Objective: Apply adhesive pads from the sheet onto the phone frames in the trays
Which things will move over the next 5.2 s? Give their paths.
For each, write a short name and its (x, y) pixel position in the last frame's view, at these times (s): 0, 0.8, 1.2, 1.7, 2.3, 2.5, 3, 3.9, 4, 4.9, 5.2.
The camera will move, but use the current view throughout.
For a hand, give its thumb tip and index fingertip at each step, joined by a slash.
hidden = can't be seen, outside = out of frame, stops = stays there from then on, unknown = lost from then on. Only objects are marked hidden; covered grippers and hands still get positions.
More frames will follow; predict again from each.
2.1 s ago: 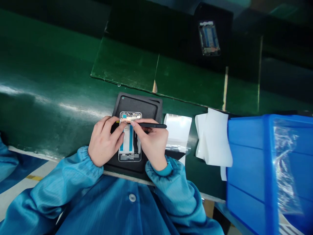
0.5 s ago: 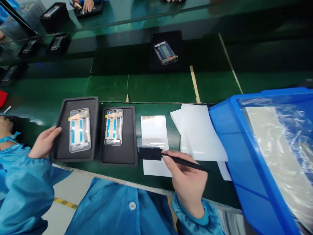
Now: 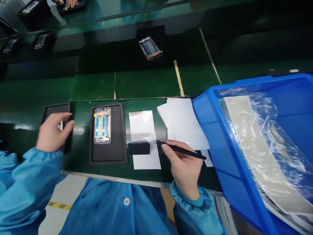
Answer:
black tweezers: (181, 150) (157, 112) (156, 111) (156, 111) (156, 110) (157, 110) (162, 113) (125, 127) (125, 127) (113, 125) (113, 125)
small grey adhesive pad: hidden hidden hidden hidden hidden hidden (138, 115) (108, 130) (107, 129) (100, 127) (101, 128)
left hand: (73, 121)/(72, 116) (137, 115)/(138, 113) (138, 116)/(138, 114) (137, 116)/(138, 114) (137, 117)/(138, 114) (137, 116)/(138, 114) (133, 115)/(137, 113) (105, 128)/(107, 127) (104, 132)/(105, 126) (100, 139)/(100, 134) (100, 139)/(101, 134)
right hand: (163, 144)/(166, 142) (146, 113)/(147, 111) (145, 111)/(147, 110) (145, 111)/(146, 110) (145, 111)/(147, 110) (145, 110)/(147, 110) (146, 113)/(150, 111) (112, 127)/(116, 126) (112, 127)/(116, 126) (103, 125)/(106, 126) (103, 125)/(106, 126)

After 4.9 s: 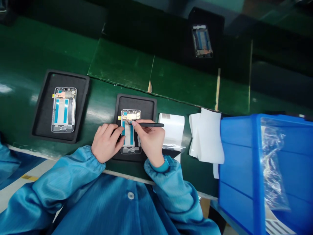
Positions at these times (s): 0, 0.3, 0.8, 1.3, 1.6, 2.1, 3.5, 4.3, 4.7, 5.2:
black tweezers: (148, 125) (148, 125) (148, 125) (148, 125) (147, 125) (147, 125) (182, 151) (214, 175) (217, 174) (219, 174)
left hand: (123, 135)/(123, 129) (123, 135)/(123, 129) (123, 135)/(123, 128) (123, 135)/(123, 128) (124, 135)/(123, 129) (124, 135)/(123, 128) (124, 136)/(127, 127) (180, 156)/(183, 147) (189, 155)/(183, 149) (191, 156)/(186, 151)
right hand: (134, 122)/(135, 122) (134, 121)/(135, 123) (134, 122)/(135, 123) (134, 122)/(135, 123) (134, 122)/(135, 122) (134, 122)/(135, 123) (160, 142)/(163, 140) (198, 164)/(201, 163) (199, 163)/(203, 161) (199, 162)/(204, 161)

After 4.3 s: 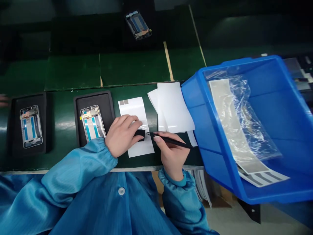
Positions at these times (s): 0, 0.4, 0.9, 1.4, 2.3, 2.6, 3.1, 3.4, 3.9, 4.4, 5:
black tweezers: (169, 140) (170, 138) (169, 137) (172, 132) (101, 111) (101, 111) (102, 111) (102, 111) (101, 112) (131, 117) (152, 121)
thin black adhesive strip: hidden hidden (145, 130) (143, 127) (88, 117) (88, 117) (88, 117) (89, 117) (88, 117) hidden hidden
left hand: (140, 134)/(140, 125) (145, 130)/(142, 127) (146, 130)/(142, 127) (144, 128)/(141, 123) (84, 121)/(86, 116) (84, 121)/(86, 116) (85, 121)/(86, 116) (85, 122)/(87, 116) (86, 124)/(91, 117) (81, 127)/(78, 122) (87, 129)/(88, 123)
right hand: (154, 136)/(158, 133) (154, 134)/(157, 131) (152, 132)/(155, 130) (153, 127)/(158, 126) (90, 111)/(93, 112) (89, 112)/(94, 113) (90, 112)/(94, 113) (90, 112)/(94, 113) (90, 112)/(94, 113) (116, 116)/(121, 113) (137, 118)/(141, 116)

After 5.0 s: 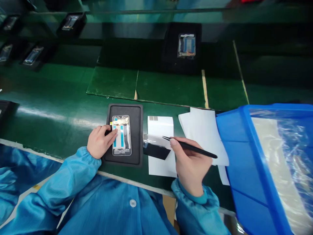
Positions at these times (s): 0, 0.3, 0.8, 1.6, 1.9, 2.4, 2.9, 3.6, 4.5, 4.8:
black tweezers: (189, 147) (199, 131) (193, 126) (186, 128) (188, 127) (191, 127) (189, 127) (206, 136) (201, 170) (199, 169)
black tray with phone frame: (124, 134) (122, 136) (83, 120) (80, 121) (80, 121) hidden hidden hidden hidden hidden
stack of black trays with phone frame: (182, 47) (182, 47) (182, 47) (187, 39) (180, 49) (133, 85) (113, 90) (113, 140) stops
left hand: (114, 134)/(116, 129) (104, 131)/(102, 128) (94, 90)/(91, 87) (195, 75)/(193, 67) (176, 83)/(174, 75) (109, 105)/(110, 102) (86, 95)/(86, 91) (106, 106)/(108, 100) (170, 151)/(165, 146) (170, 152)/(164, 147)
right hand: (170, 139)/(174, 138) (182, 127)/(184, 126) (182, 122)/(180, 121) (179, 124)/(177, 123) (180, 123)/(177, 123) (180, 122)/(178, 121) (176, 123)/(177, 121) (185, 128)/(188, 127) (178, 158)/(186, 157) (177, 158)/(185, 157)

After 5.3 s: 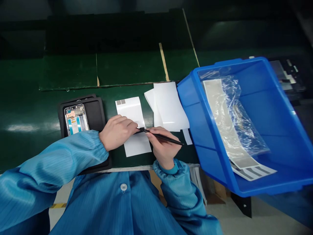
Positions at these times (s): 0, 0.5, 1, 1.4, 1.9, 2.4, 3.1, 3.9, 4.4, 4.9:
black tweezers: (162, 137) (160, 136) (95, 122) (88, 115) (87, 116) (89, 116) (100, 120) (166, 137) (171, 136) (149, 101)
thin black adhesive strip: (140, 129) (132, 133) (75, 129) (74, 124) (74, 124) (76, 125) hidden hidden hidden hidden
left hand: (139, 128)/(134, 127) (88, 130)/(86, 120) (87, 155)/(85, 150) (72, 133)/(73, 126) (73, 132)/(75, 125) (74, 132)/(75, 125) (75, 134)/(77, 124) (79, 128)/(78, 128) (76, 124)/(76, 126) (87, 89)/(93, 85)
right hand: (146, 133)/(150, 131) (141, 132)/(146, 131) (80, 125)/(85, 124) (76, 119)/(80, 119) (75, 119)/(79, 119) (77, 120)/(81, 120) (87, 119)/(89, 116) (149, 133)/(154, 130) (152, 131)/(157, 128) (135, 103)/(138, 101)

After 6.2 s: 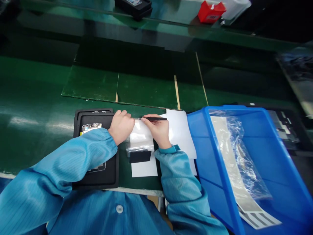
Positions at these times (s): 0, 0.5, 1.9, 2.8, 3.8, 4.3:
black tweezers: (153, 119) (153, 118) (117, 137) (105, 135) stops
left hand: (132, 121)/(130, 126) (131, 121)/(130, 126) (89, 138)/(92, 141) (82, 143)/(84, 140) stops
right hand: (142, 118)/(144, 117) (142, 118)/(144, 117) (103, 139)/(109, 135) (91, 135)/(94, 136) stops

